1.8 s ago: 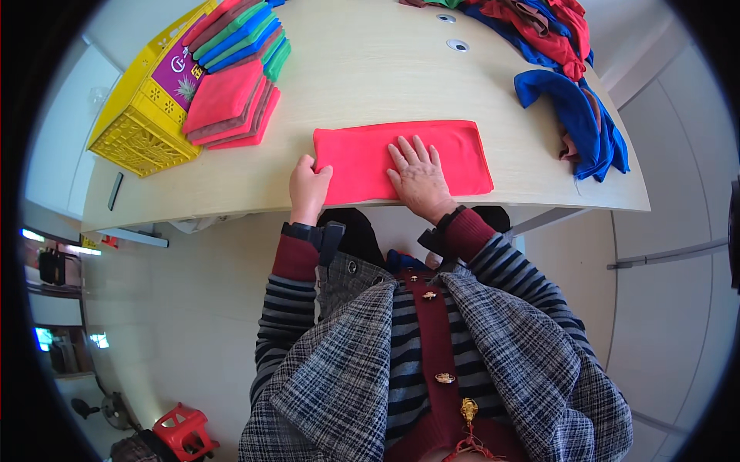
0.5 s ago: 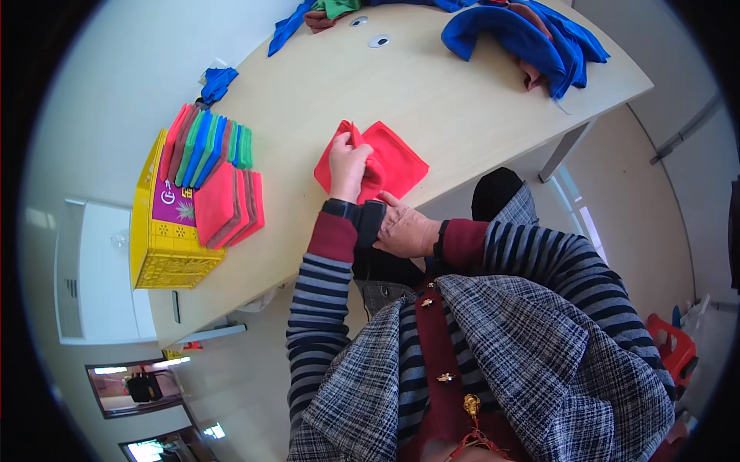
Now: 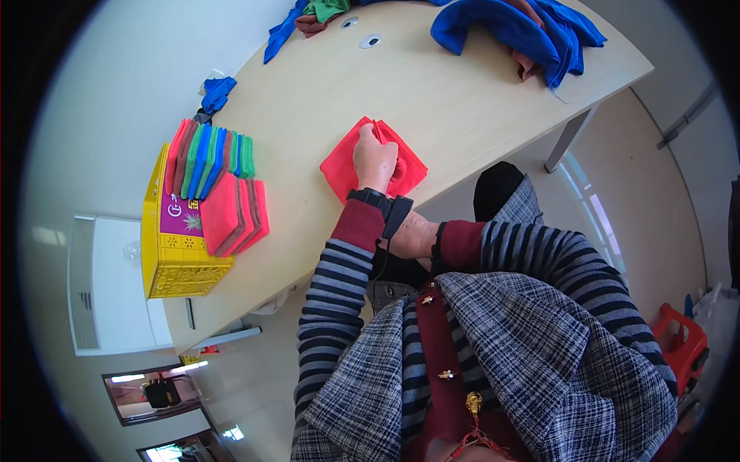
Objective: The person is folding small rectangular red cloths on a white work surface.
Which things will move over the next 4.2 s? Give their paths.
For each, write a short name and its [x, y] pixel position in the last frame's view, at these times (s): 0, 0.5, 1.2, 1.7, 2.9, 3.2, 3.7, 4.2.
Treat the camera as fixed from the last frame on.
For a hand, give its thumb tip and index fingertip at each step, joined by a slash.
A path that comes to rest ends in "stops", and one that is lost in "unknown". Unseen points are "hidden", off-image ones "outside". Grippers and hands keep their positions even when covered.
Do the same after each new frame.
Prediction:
left hand: [385, 144]/[369, 128] [371, 146]/[369, 139] [376, 192]/[361, 169] [369, 202]/[356, 179] [374, 206]/[365, 188] [374, 208]/[368, 191] [374, 219]/[369, 197] [346, 194]/[342, 179]
right hand: [376, 237]/[360, 225] [379, 236]/[364, 220] [361, 217]/[360, 200] [371, 168]/[366, 142] [400, 181]/[378, 168] [397, 191]/[378, 178] [405, 206]/[389, 190] [374, 191]/[373, 155]

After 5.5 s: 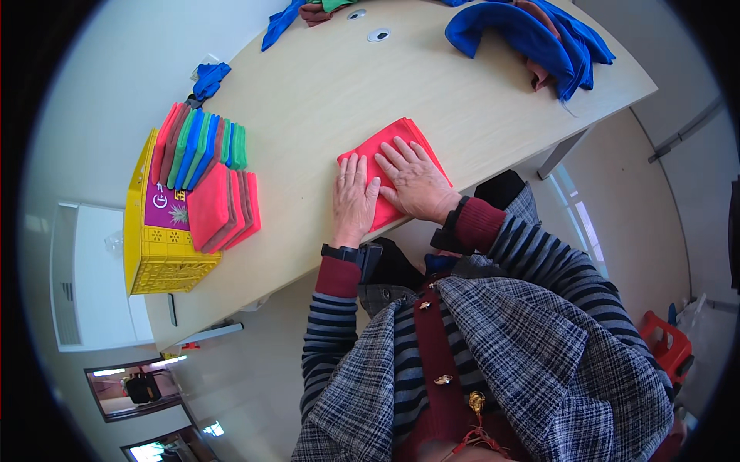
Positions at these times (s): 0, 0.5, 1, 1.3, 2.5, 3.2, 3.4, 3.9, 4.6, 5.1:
left hand: [377, 179]/[360, 155] [393, 194]/[372, 166] [401, 217]/[384, 185] [401, 217]/[385, 188] [397, 224]/[378, 199] [383, 218]/[367, 203] [383, 216]/[369, 202] [381, 212]/[370, 197] [375, 225]/[369, 199] [376, 227]/[369, 199]
right hand: [378, 188]/[379, 153] [405, 167]/[404, 136] [401, 174]/[397, 143] [366, 206]/[360, 176] [382, 185]/[375, 153] [398, 217]/[379, 182] [398, 213]/[381, 181] [407, 199]/[384, 179] [433, 189]/[409, 170] [452, 169]/[427, 144]

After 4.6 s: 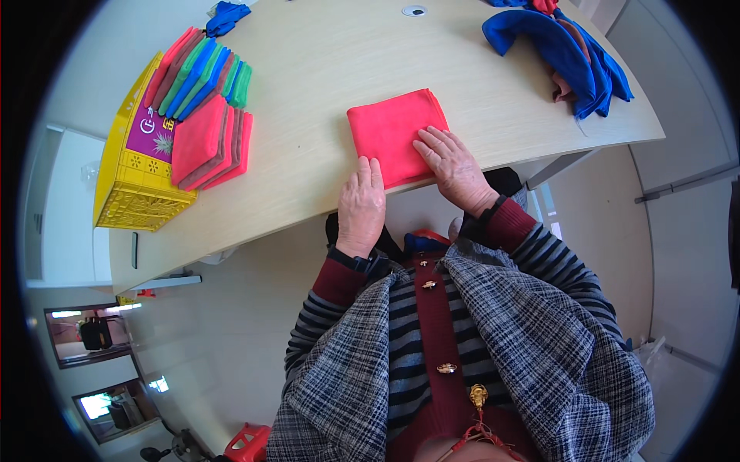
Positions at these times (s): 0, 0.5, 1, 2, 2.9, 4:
red cloth: [400, 137] [402, 138] [401, 140] [401, 141] [400, 138] [380, 148]
left hand: [370, 188]/[370, 160] [371, 191]/[370, 161] [342, 160]/[347, 135] [389, 142]/[376, 117] [408, 182]/[393, 140] [374, 153]/[357, 127]
right hand: [437, 165]/[419, 140] [462, 149]/[445, 118] [390, 141]/[403, 108] [389, 144]/[398, 112] [400, 140]/[406, 110] [375, 142]/[375, 114]

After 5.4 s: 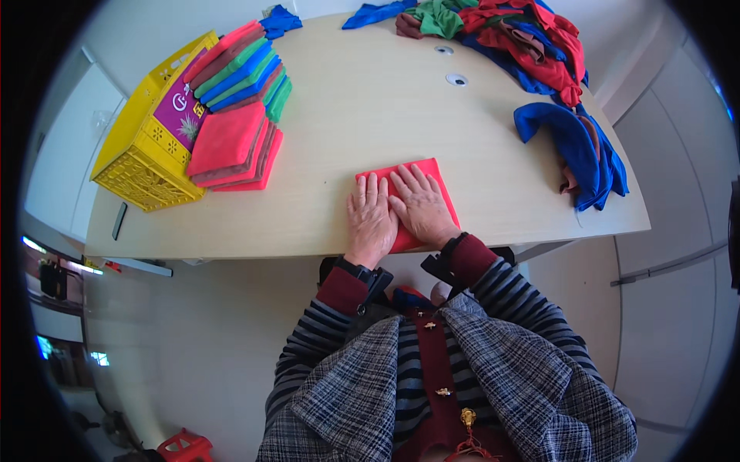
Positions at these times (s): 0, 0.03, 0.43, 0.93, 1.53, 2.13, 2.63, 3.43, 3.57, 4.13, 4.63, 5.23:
left hand: [391, 206]/[377, 179] [391, 206]/[378, 178] [388, 201]/[373, 175] [373, 203]/[353, 179] [395, 227]/[381, 198] [390, 243]/[388, 232] [391, 241]/[388, 233] [391, 208]/[382, 181] [393, 204]/[382, 177] [387, 206]/[371, 185] [403, 218]/[389, 200] [408, 200]/[394, 171]

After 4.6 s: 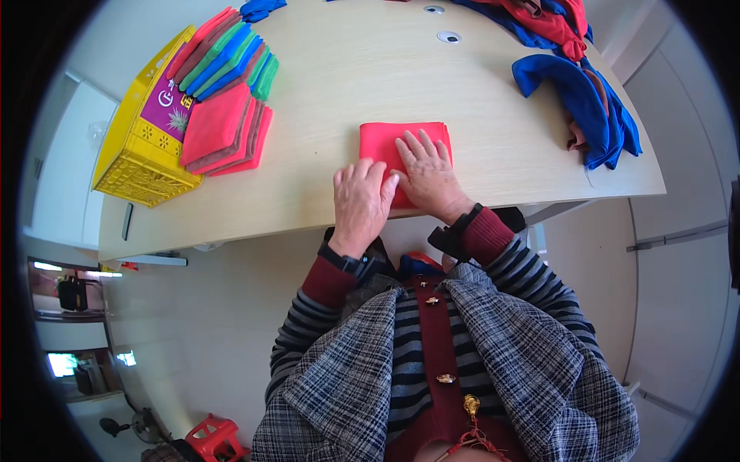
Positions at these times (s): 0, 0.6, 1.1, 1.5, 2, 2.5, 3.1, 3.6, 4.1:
red cloth: [405, 163] [405, 165] [397, 168] stops
left hand: [399, 183]/[384, 166] [405, 164]/[389, 135] [398, 174]/[376, 147] [387, 173]/[360, 148] [389, 180]/[362, 152] [388, 178]/[364, 152] [395, 214]/[372, 183] [393, 222]/[370, 189] [387, 225]/[373, 189]
right hand: [398, 170]/[402, 141] [405, 167]/[412, 136] [401, 169]/[403, 139] [377, 182]/[374, 152] [385, 175]/[390, 143] [415, 164]/[420, 136] [379, 193]/[374, 165] [405, 181]/[405, 151] [431, 164]/[434, 133]

